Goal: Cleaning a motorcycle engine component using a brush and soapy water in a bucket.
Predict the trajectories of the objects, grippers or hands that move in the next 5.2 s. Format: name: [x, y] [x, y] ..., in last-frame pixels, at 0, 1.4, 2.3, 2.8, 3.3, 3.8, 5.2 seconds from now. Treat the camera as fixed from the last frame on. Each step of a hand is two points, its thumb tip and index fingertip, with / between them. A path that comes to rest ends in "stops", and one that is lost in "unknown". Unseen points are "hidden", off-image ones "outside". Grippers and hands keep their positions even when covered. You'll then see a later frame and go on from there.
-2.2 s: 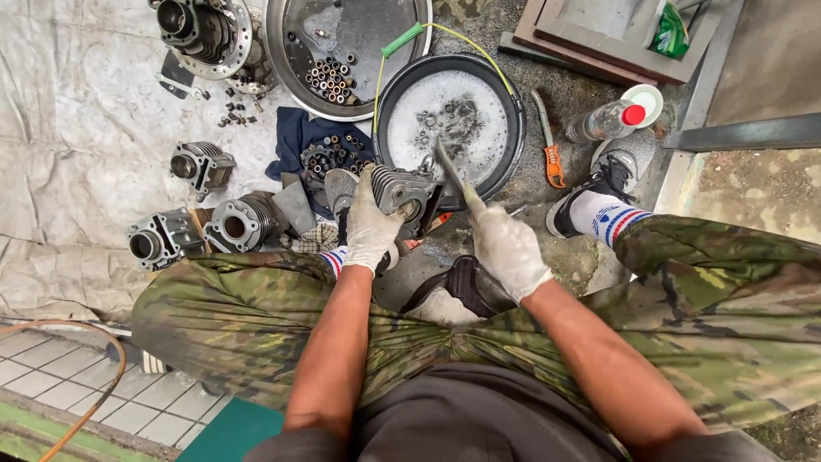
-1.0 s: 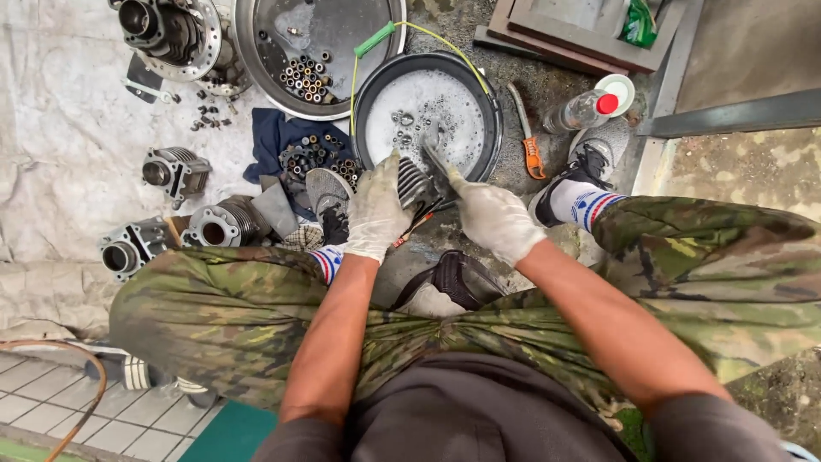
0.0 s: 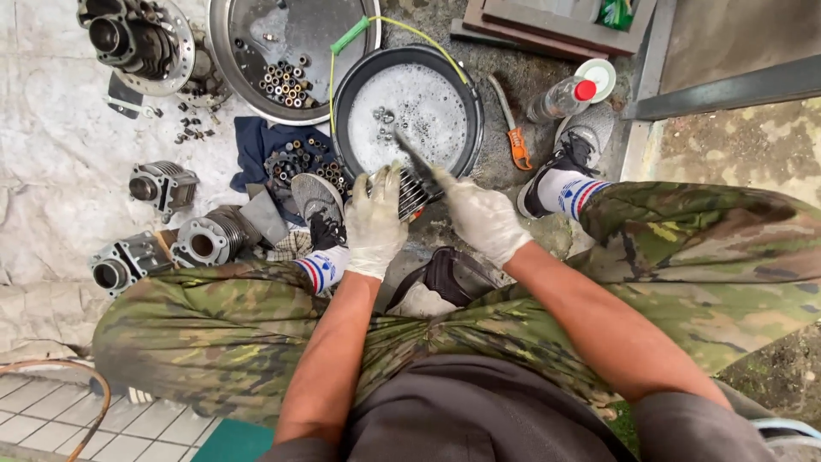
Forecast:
finned metal engine cylinder head: [410, 195] [411, 185] [404, 189] [392, 187] [375, 187] [386, 188] [401, 193]
wire brush with orange handle: [422, 164] [429, 159] [434, 167] [432, 163] [409, 150] [417, 161] [443, 158]
left hand: [400, 220]/[395, 165] [404, 210]/[388, 153] [396, 212]/[381, 156] [393, 202]/[366, 151] [388, 198]/[350, 154] [391, 209]/[360, 155] [392, 214]/[383, 168]
right hand: [461, 197]/[436, 168] [453, 213]/[446, 170] [434, 208]/[437, 183] [444, 213]/[444, 180] [430, 197]/[426, 176] [432, 197]/[424, 174] [466, 202]/[452, 164]

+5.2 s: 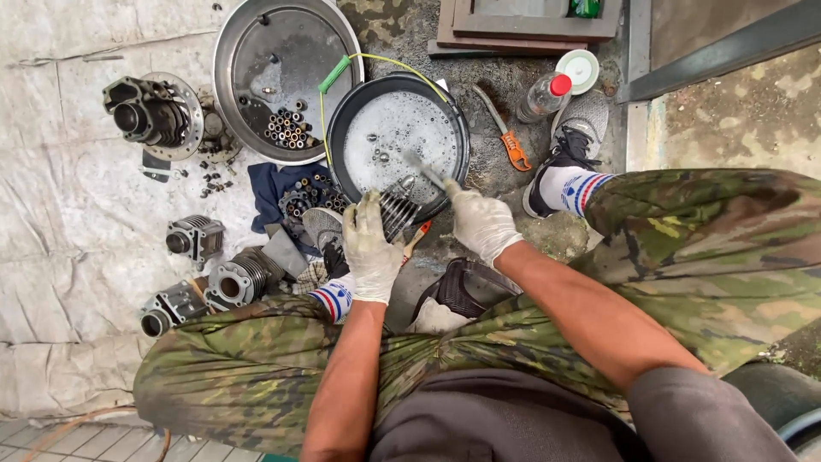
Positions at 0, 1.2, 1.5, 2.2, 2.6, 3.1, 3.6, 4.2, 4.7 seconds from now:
finned metal engine cylinder head: [396, 214] [394, 191] [388, 201] [388, 202] [393, 199] [390, 216] [387, 215] stops
wire brush with orange handle: [431, 175] [434, 138] [407, 170] [415, 159] [414, 161] [410, 176] [418, 187] [409, 184] [433, 176]
left hand: [393, 235]/[373, 194] [394, 204]/[365, 164] [394, 219]/[358, 174] [395, 214]/[359, 173] [400, 205]/[362, 174] [395, 230]/[359, 186] [393, 226]/[359, 185] [392, 233]/[358, 189] [390, 238]/[354, 196]
right hand: [460, 213]/[442, 179] [457, 178]/[455, 153] [439, 207]/[431, 186] [453, 192]/[439, 168] [452, 195]/[435, 170] [453, 209]/[433, 183] [441, 221]/[430, 197] [435, 224]/[428, 198] [441, 204]/[437, 182]

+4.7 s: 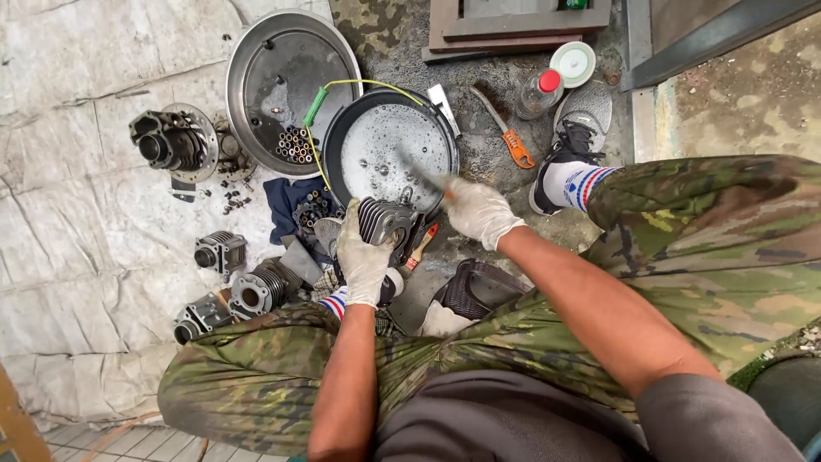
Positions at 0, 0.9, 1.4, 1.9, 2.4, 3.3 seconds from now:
finned metal engine cylinder head: [386, 223] [410, 227] [410, 223] [412, 227] [405, 221] [392, 228]
wire brush with orange handle: [426, 177] [413, 195] [416, 193] [434, 166] [425, 191] [415, 198]
left hand: [393, 240]/[356, 201] [418, 249]/[391, 207] [413, 250]/[388, 201] [407, 259]/[394, 214] [403, 249]/[384, 203] [394, 247]/[366, 204]
right hand: [434, 204]/[431, 182] [449, 229]/[437, 202] [440, 217]/[435, 199] [456, 197]/[452, 173] [455, 222]/[446, 195] [450, 225]/[439, 202]

